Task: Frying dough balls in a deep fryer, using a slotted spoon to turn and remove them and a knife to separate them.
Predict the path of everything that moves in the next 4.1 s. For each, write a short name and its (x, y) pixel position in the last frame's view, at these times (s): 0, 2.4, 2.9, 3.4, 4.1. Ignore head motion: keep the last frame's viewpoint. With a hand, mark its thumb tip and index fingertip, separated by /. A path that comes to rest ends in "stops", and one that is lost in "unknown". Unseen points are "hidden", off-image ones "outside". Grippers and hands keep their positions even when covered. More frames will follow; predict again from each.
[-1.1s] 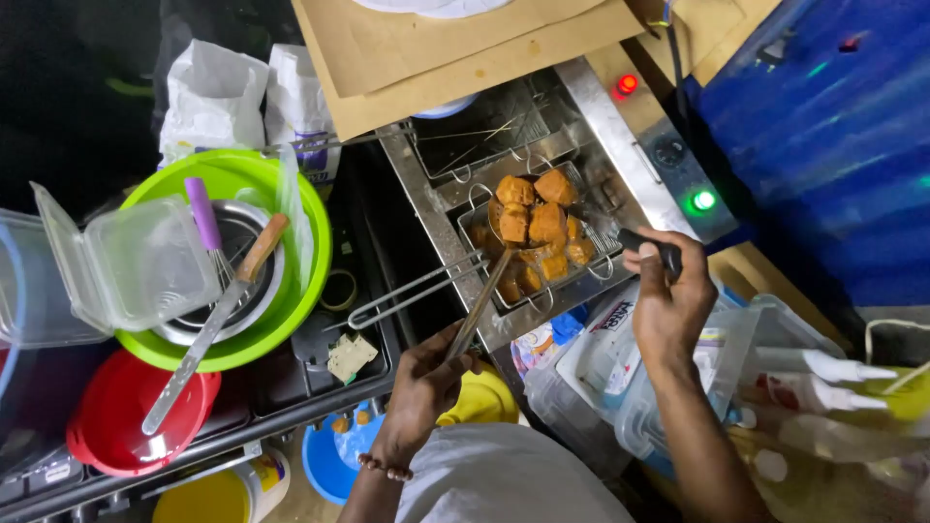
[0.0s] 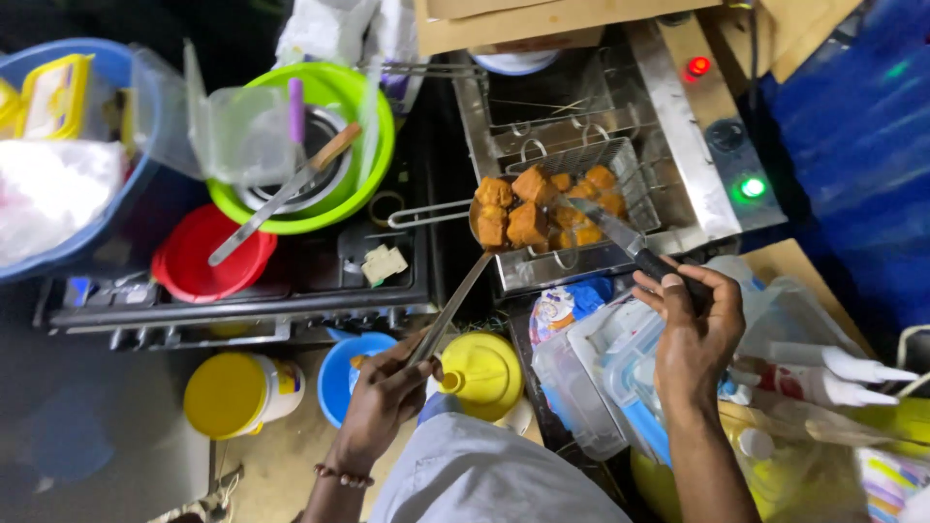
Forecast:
metal slotted spoon: (468, 283) (346, 439) (289, 450) (291, 348) (534, 195)
black-handled knife: (632, 244) hidden (568, 285) (620, 267) (574, 268)
bunch of fried dough balls: (513, 209) (362, 367) stops
left hand: (431, 362)/(446, 338) (354, 467)/(364, 468) (292, 515)/(295, 522) (235, 465)/(254, 462) (533, 298)/(530, 293)

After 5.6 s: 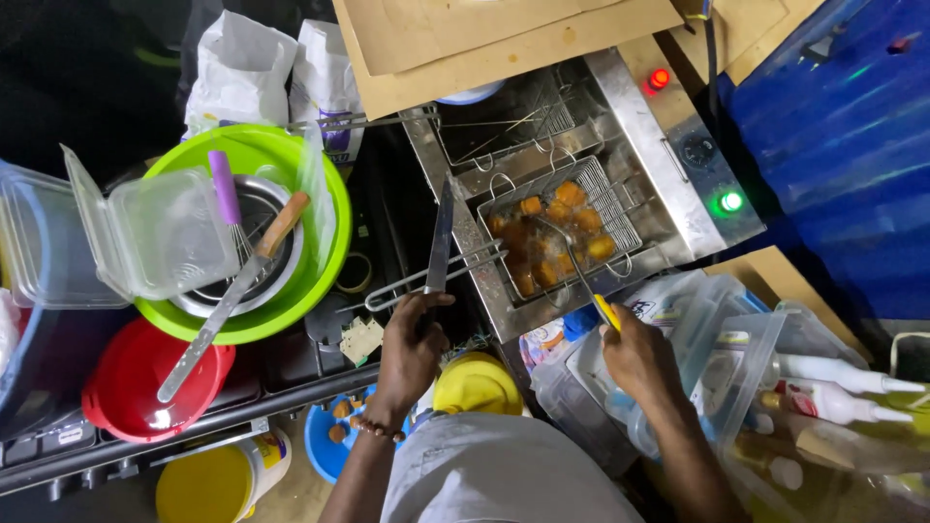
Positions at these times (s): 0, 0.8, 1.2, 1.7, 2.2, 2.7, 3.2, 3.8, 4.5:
metal slotted spoon: (575, 264) (582, 256) (576, 266) (567, 258) (565, 260) (563, 271) (546, 284) (553, 279) (564, 280)
black-handled knife: (439, 259) (428, 274) (441, 275) (429, 279) (429, 279) (421, 280) (427, 276) (427, 282) (426, 298)
bunch of four fried dough balls: hidden hidden hidden hidden hidden hidden (539, 231) (543, 221) (555, 217)
left hand: (439, 332)/(458, 298) (425, 344)/(443, 312) (435, 343)/(455, 313) (425, 349)/(442, 319) (426, 354)/(442, 323) (419, 355)/(435, 324) (425, 352)/(441, 321) (422, 357)/(439, 328) (423, 371)/(438, 344)
right hand: (608, 327)/(610, 308) (632, 298)/(628, 290) (603, 304)/(606, 292) (605, 290)/(602, 283) (599, 285)/(591, 297) (598, 286)/(596, 286) (570, 310)/(567, 313) (573, 335)/(570, 327) (577, 345)/(584, 326)

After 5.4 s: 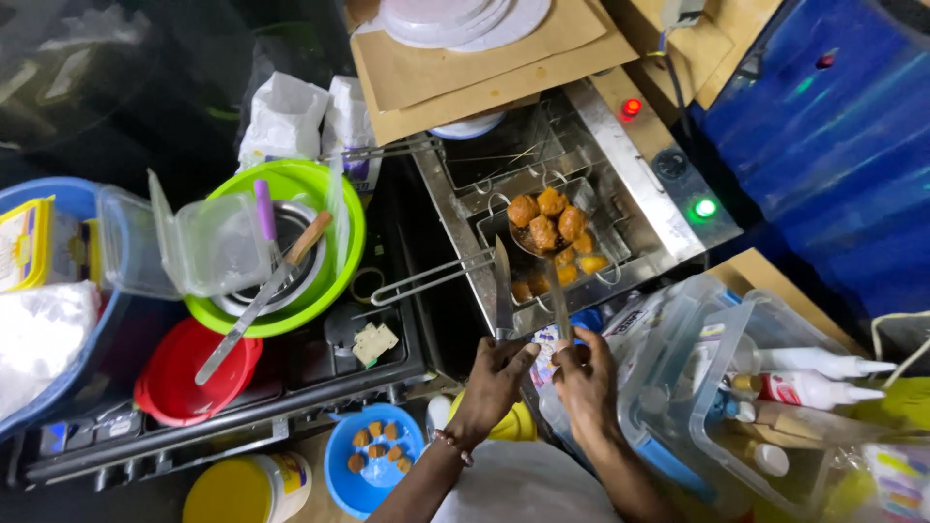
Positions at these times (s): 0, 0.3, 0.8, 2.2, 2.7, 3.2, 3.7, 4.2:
metal slotted spoon: (555, 282) (549, 280) (542, 271) (540, 275) (516, 273) (496, 280) (493, 265) (487, 264)
black-handled knife: (503, 301) (525, 291) (533, 299) (558, 324) (604, 268) (575, 249) (570, 242) (549, 249)
bunch of four fried dough balls: (546, 218) (545, 216) (542, 205) (540, 194) (511, 198) (502, 203) (502, 185) (494, 180)
left hand: (533, 344)/(536, 347) (565, 332)/(567, 359) (562, 326)/(555, 348) (558, 325)/(566, 336) (534, 326)/(535, 341) (504, 336)/(510, 345) (498, 318)/(507, 331) (493, 318)/(497, 330)
right hand: (563, 341)/(566, 328) (550, 340)/(559, 332) (540, 352)/(552, 326) (565, 346)/(562, 331) (611, 288)/(616, 274) (590, 267)/(586, 251) (588, 268)/(582, 246) (569, 272)/(561, 254)

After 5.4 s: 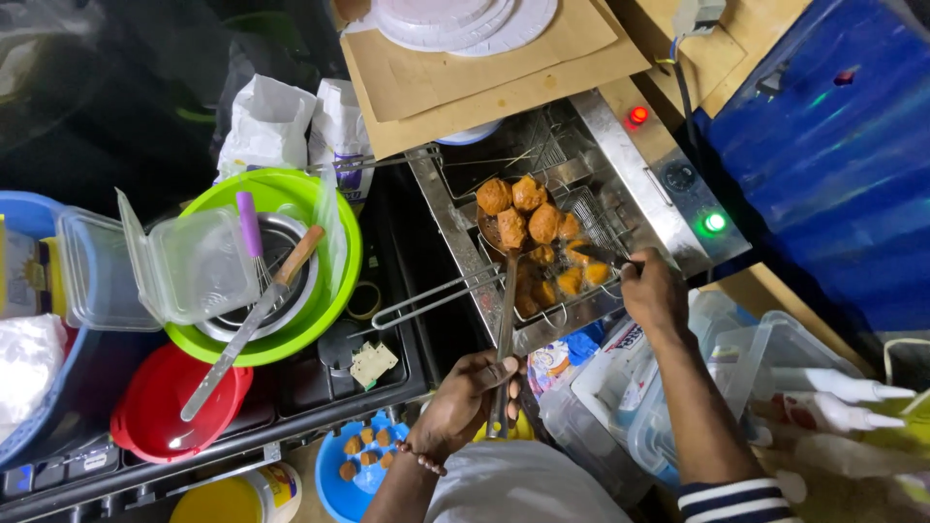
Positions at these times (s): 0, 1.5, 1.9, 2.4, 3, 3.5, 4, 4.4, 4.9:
black-handled knife: (610, 259) (624, 262) (621, 263) (626, 261) (612, 271) (608, 272) (628, 274) (612, 268) (605, 262)
right hand: (627, 267)/(629, 262) (634, 262)/(646, 260) (631, 264)/(640, 260) (640, 262)/(650, 259) (622, 272)/(626, 269) (619, 274)/(626, 270) (642, 271)/(651, 267) (623, 272)/(631, 262) (617, 271)/(623, 260)

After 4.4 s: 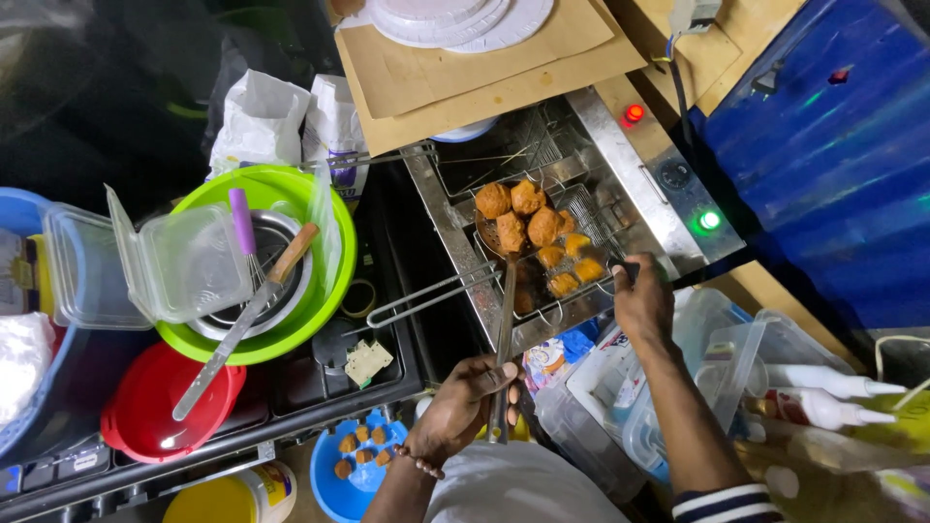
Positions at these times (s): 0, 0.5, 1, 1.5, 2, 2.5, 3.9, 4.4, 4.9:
black-handled knife: (607, 263) (600, 257) (626, 247) (616, 259) (597, 261) (596, 260) (607, 260) (604, 262) (612, 266)
right hand: (618, 267)/(626, 258) (612, 267)/(618, 256) (634, 258)/(644, 249) (624, 267)/(635, 259) (606, 274)/(612, 261) (607, 271)/(615, 259) (615, 270)/(624, 258) stops

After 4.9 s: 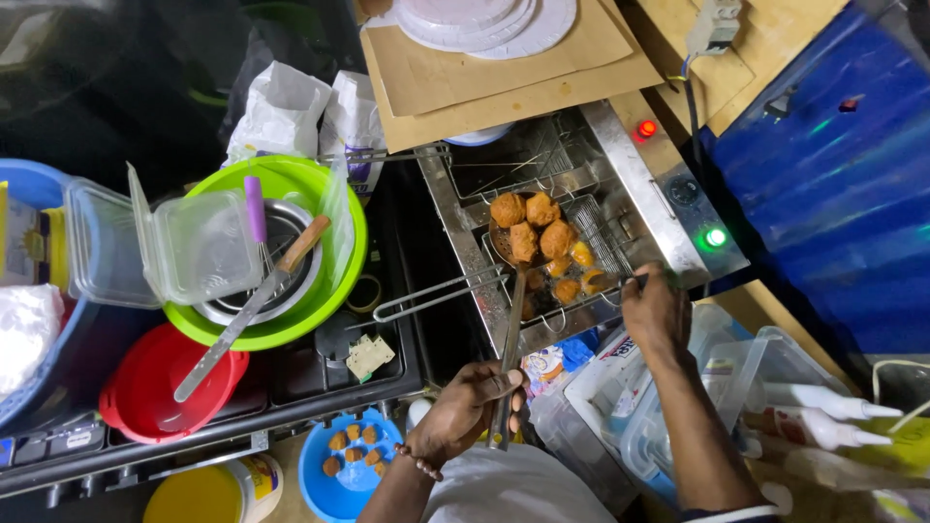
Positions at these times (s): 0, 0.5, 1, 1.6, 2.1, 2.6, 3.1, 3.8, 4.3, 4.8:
metal slotted spoon: (516, 308) (511, 307) (515, 309) (516, 311) (551, 321) (568, 349) (550, 401) outside outside outside
black-handled knife: (620, 278) (634, 272) (617, 275) (628, 263) (651, 283) (666, 304) (674, 334) (516, 377) (467, 439) hidden
bunch of four fried dough balls: (530, 224) (522, 224) (528, 227) (530, 229) (573, 245) (585, 266) (557, 304) (338, 488) (297, 522) (328, 497)
left hand: (521, 376)/(520, 396) (518, 375)/(514, 395) (519, 377)/(518, 397) (521, 380)/(519, 397) (549, 389)/(551, 402) (568, 416)/(574, 433) (555, 472)/(557, 496) outside outside outside
right hand: (631, 281)/(635, 277) (652, 279)/(662, 271) (633, 286)/(640, 276) (649, 281)/(660, 270) (669, 300)/(676, 289) (695, 332)/(700, 316) (713, 368)/(718, 353) (577, 407)/(578, 381) (509, 447)/(513, 421) unknown

